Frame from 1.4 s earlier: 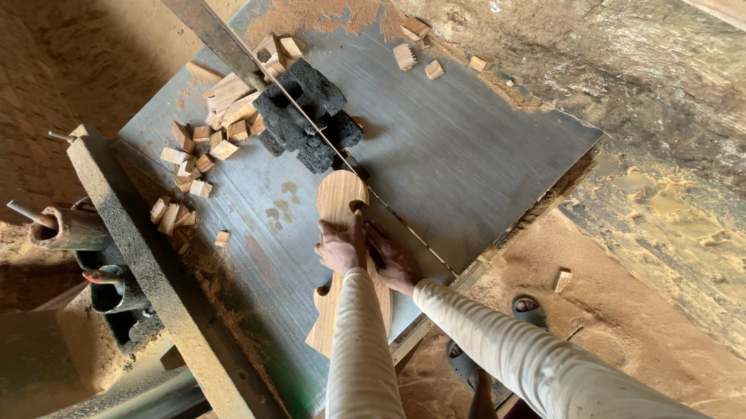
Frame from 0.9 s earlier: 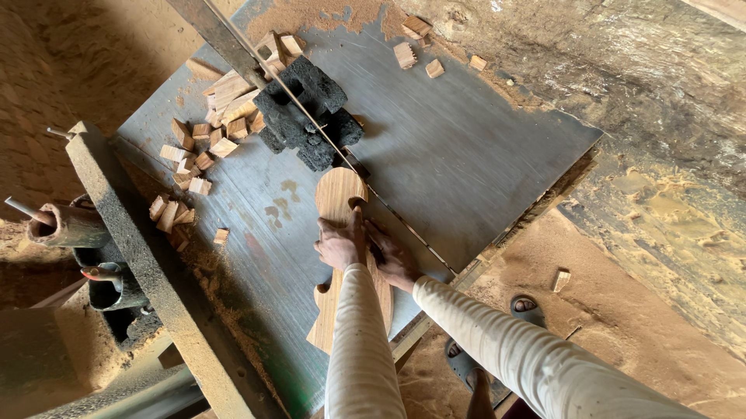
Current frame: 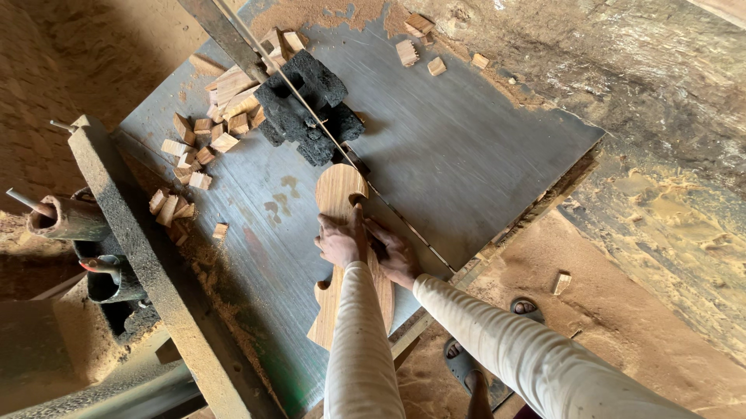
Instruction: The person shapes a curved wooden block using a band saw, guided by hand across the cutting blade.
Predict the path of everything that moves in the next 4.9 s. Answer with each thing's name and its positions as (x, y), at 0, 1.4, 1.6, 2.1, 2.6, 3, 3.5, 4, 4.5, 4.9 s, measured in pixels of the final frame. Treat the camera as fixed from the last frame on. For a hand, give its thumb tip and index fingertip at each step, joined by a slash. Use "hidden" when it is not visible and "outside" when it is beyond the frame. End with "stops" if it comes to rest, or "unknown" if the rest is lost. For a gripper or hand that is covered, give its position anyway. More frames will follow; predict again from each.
curved wooden block: (347, 260) (348, 262) (347, 261) (345, 260) (345, 261) (346, 262) (346, 261) (344, 260) (345, 264) (351, 279)
left hand: (362, 206)/(321, 217) (365, 211)/(323, 217) (365, 210)/(324, 216) (367, 210)/(321, 213) (370, 212)/(324, 214) (373, 213)/(329, 212) (374, 215)/(337, 214) (376, 214)/(337, 212) (382, 220)/(339, 210) (404, 259)/(371, 225)
right hand: (374, 242)/(365, 219) (370, 239)/(369, 224) (371, 237)/(370, 226) (371, 236)/(371, 228) (374, 235)/(373, 228) (376, 235)/(376, 229) (377, 235)/(376, 230) (378, 234)/(376, 230) (382, 238)/(381, 233) (413, 284)/(410, 276)

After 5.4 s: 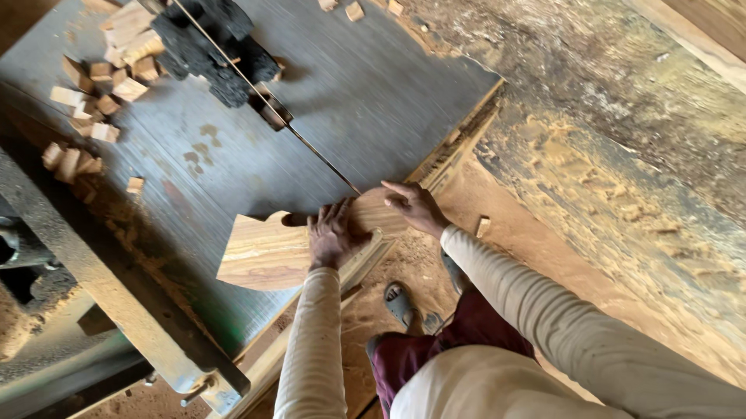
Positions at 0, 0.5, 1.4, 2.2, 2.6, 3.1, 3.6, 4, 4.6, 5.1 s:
curved wooden block: (311, 242) (313, 245) (262, 218) (230, 196) (226, 192) stops
left hand: (372, 237)/(348, 194) (375, 238)/(352, 199) (326, 211)/(302, 173) (288, 182)/(270, 151) (282, 176)/(262, 148) (279, 165)/(254, 140) stops
right hand: (388, 202)/(385, 184) (404, 236)/(414, 214) (428, 188)/(438, 149) (413, 175)/(407, 135) (411, 155)/(399, 132) (416, 157)/(404, 135) stops

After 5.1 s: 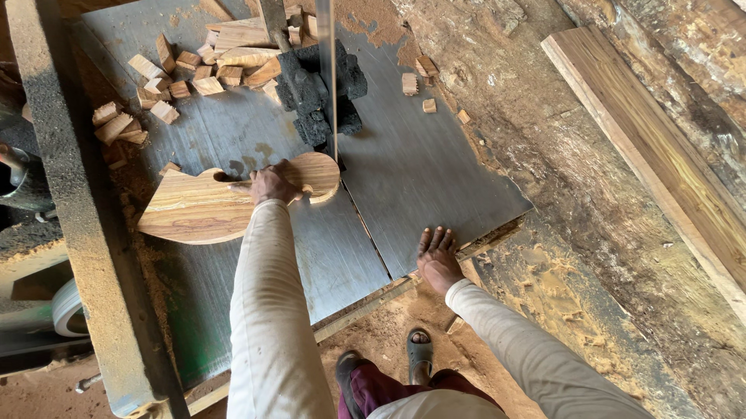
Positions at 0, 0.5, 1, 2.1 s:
curved wooden block: (239, 199) (237, 200) (236, 200) (238, 215)

